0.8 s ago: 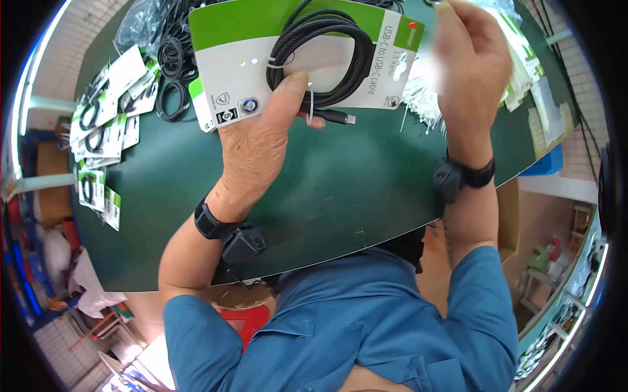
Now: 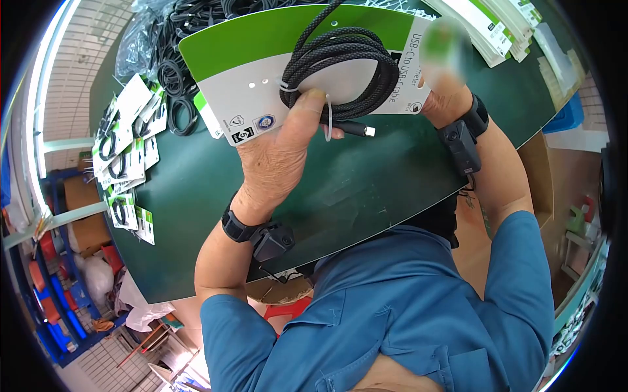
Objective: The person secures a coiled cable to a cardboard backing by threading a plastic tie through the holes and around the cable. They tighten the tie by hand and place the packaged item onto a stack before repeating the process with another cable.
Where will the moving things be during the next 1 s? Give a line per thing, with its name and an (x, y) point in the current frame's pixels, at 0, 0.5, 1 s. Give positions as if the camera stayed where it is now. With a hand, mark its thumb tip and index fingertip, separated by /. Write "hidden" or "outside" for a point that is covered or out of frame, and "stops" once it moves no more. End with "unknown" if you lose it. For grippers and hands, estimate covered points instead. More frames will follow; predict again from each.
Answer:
left hand: (317, 102)/(312, 77) (324, 101)/(318, 85) (323, 99)/(325, 69)
right hand: (382, 74)/(360, 58) (374, 93)/(353, 69) (326, 55)/(324, 50)

